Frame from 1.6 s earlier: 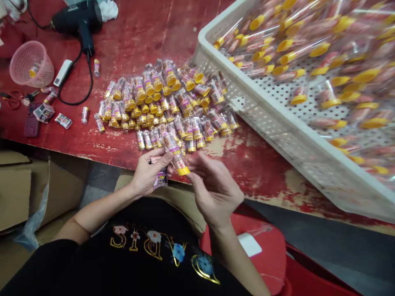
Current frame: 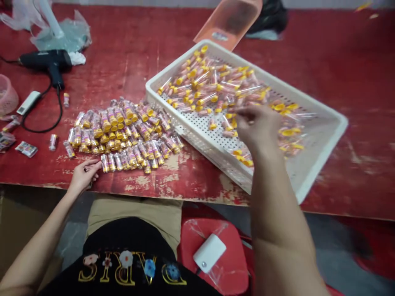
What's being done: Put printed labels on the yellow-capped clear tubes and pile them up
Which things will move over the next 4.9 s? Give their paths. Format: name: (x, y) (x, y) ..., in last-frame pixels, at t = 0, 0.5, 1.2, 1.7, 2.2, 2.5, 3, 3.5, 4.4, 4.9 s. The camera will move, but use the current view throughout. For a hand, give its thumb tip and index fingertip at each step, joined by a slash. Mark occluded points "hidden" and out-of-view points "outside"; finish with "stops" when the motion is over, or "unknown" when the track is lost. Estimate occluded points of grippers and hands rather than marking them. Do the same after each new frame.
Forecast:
stack of printed labels: (88, 171) (108, 183) (118, 175) (122, 180) (124, 186) (123, 192) (111, 195) (98, 197) (106, 191) (115, 185)
yellow-capped clear tube: hidden (175, 149) (145, 166) (144, 178) (141, 177) (134, 179) (120, 182) (116, 171) hidden hidden
yellow-capped clear tube: hidden hidden hidden hidden hidden hidden hidden hidden (165, 149) (144, 174)
left hand: (99, 164)/(99, 163) (110, 167)/(107, 162) (123, 161)/(120, 158) (127, 163)/(124, 157) (135, 173)/(132, 157) (135, 184)/(130, 163) (121, 185)/(118, 167) (98, 178)/(100, 173) (111, 178)/(106, 178) (122, 168)/(120, 165)
right hand: (225, 114)/(223, 114) (163, 150)/(166, 145) (137, 162)/(138, 157) (144, 184)/(142, 173) (149, 190)/(149, 173) (142, 187)/(141, 179) (130, 189)/(126, 183) (124, 179)/(120, 173) (133, 157)/(139, 164) (130, 173)/(133, 173)

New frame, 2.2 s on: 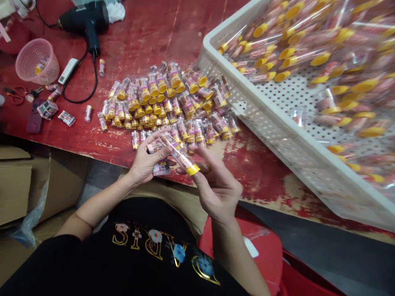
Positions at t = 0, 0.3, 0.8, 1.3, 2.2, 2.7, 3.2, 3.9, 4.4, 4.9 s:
stack of printed labels: (159, 163) (157, 169) (142, 170) (127, 170) (137, 165) (148, 160) (156, 162) (156, 161) (152, 163) (137, 168)
yellow-capped clear tube: (182, 156) (173, 157) (154, 158) (149, 147) hidden hidden hidden hidden hidden hidden
yellow-capped clear tube: hidden hidden hidden hidden (226, 123) (183, 154) (192, 155) (176, 161) (164, 153) (151, 139)
left hand: (177, 149)/(172, 131) (175, 162)/(170, 139) (156, 161)/(152, 142) (129, 151)/(130, 146) (143, 152)/(137, 152) (159, 143)/(155, 140) (168, 137)/(163, 145) (170, 142)/(166, 139) (170, 156)/(160, 134) (138, 151)/(137, 147)
right hand: (190, 172)/(196, 151) (181, 167)/(183, 158) (165, 168)/(162, 160) (157, 156)/(154, 149) (175, 131)/(179, 141) (167, 151)/(169, 151) (176, 150)/(176, 150) (182, 175)/(182, 152) (173, 165)/(175, 155) (157, 150)/(152, 142)

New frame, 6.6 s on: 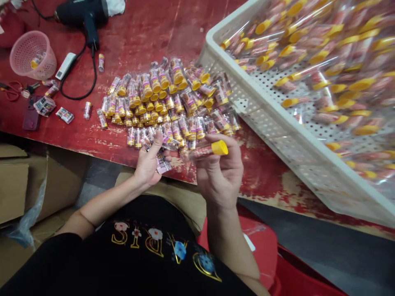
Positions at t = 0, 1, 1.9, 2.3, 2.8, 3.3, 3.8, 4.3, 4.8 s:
stack of printed labels: (160, 160) (166, 169) (138, 169) (140, 162) (160, 157) (156, 158) (163, 164) (163, 165) (158, 166)
yellow-capped clear tube: (207, 151) (186, 161) (158, 138) hidden hidden hidden hidden hidden hidden
yellow-capped clear tube: hidden hidden hidden hidden (192, 143) (193, 148) (207, 147) (200, 159) (181, 159)
left hand: (166, 130)/(162, 143) (188, 153)/(178, 157) (141, 148)/(144, 148) (145, 143)/(143, 145) (164, 133)/(164, 134) (167, 132)/(161, 137) (170, 134)/(169, 142) (170, 137)/(169, 144) (165, 140)/(163, 139)
right hand: (210, 154)/(204, 137) (190, 174)/(202, 158) (165, 148)/(161, 142) (266, 74)/(265, 85) (178, 143)/(185, 135) (174, 139)/(172, 144) (208, 154)/(218, 135) (196, 163)/(210, 151) (188, 173)/(192, 159)

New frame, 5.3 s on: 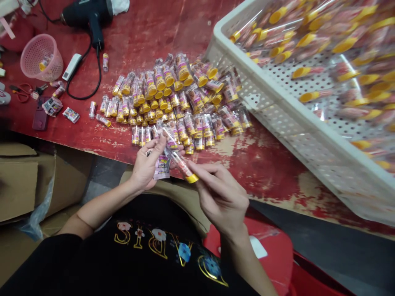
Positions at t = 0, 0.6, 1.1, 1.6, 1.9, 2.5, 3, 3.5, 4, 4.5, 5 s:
stack of printed labels: (161, 165) (160, 161) (163, 166) (166, 174) (161, 175) (152, 173) (136, 155) (147, 163) (164, 165) (170, 166) (193, 164)
yellow-capped clear tube: (183, 166) (203, 155) (187, 165) (183, 158) (174, 156) (161, 152) hidden hidden hidden hidden hidden
yellow-capped clear tube: hidden hidden hidden hidden hidden hidden hidden (231, 128) (197, 148) (215, 151) (247, 163)
left hand: (170, 138)/(168, 140) (164, 132)/(164, 137) (165, 135)/(172, 137) (183, 154)/(178, 156) (176, 158)/(172, 158) (161, 153)/(161, 156) (139, 142)/(136, 139) (155, 146)/(149, 147) (173, 141)/(167, 146) (180, 134)/(176, 143) (213, 131)/(207, 134)
right hand: (194, 181)/(192, 164) (205, 161)/(204, 150) (201, 174)/(196, 161) (188, 173)/(194, 158) (183, 166)/(186, 158) (173, 161)/(169, 153) (231, 89)/(220, 81) (187, 140)/(184, 136) (178, 143)/(181, 141) (214, 157)/(226, 142) (236, 166)/(241, 153)

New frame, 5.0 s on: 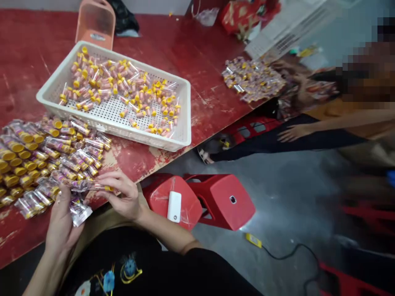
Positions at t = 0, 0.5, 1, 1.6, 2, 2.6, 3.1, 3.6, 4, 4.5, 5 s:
stack of printed labels: (79, 211) (83, 208) (69, 215) (65, 215) (69, 215) (69, 222) (80, 216) (87, 212) (92, 211) (93, 208) (89, 209)
yellow-capped clear tube: (100, 187) (100, 189) (108, 184) (80, 192) (93, 199) (92, 201) (99, 190) (107, 191) (184, 150) (241, 126) (116, 186)
left hand: (72, 181)/(76, 181) (87, 182)/(82, 184) (56, 186)/(60, 188) (52, 187)/(62, 188) (58, 187)/(66, 188) (64, 193)/(73, 190) (82, 194)/(78, 193) (95, 187)/(90, 187) (101, 188)/(94, 188) (101, 179)/(96, 179) (83, 178)/(87, 182)
right hand: (95, 195)/(94, 185) (112, 198)/(103, 186) (114, 185)/(110, 174) (98, 198)/(86, 187) (106, 203)/(95, 196) (111, 205)/(98, 204) (87, 192)/(88, 193) (98, 197)/(100, 198) (195, 135)/(189, 128) (264, 113)/(258, 111) (120, 185)/(118, 175)

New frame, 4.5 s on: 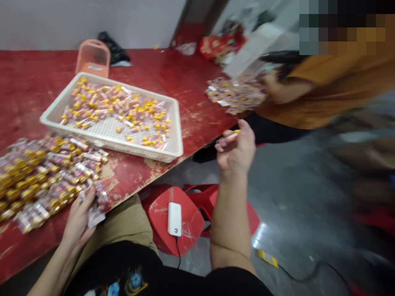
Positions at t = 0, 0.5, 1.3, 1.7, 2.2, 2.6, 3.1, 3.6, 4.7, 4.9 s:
stack of printed labels: (94, 213) (91, 214) (79, 220) (79, 227) (81, 234) (79, 233) (62, 237) (68, 232) (75, 218) (75, 221)
yellow-capped clear tube: (229, 138) (116, 191) (97, 203) (96, 207) (86, 207) (81, 205) (86, 214) (98, 205) (102, 191) (111, 188)
left hand: (102, 185)/(98, 187) (86, 185)/(90, 189) (79, 195)/(86, 198) (89, 204)/(91, 200) (81, 207)/(90, 211) (75, 207)/(87, 209) (56, 215)/(64, 214) (69, 211)/(72, 210) (72, 195)/(80, 201) (71, 196)/(79, 201)
right hand: (246, 126)/(241, 125) (119, 190)/(118, 181) (113, 210)/(97, 203) (112, 214)/(100, 210) (99, 209)/(90, 204) (95, 207)/(86, 200) (69, 221)/(74, 215) (81, 209)/(84, 213) (106, 196)/(107, 182) (113, 193)/(117, 177)

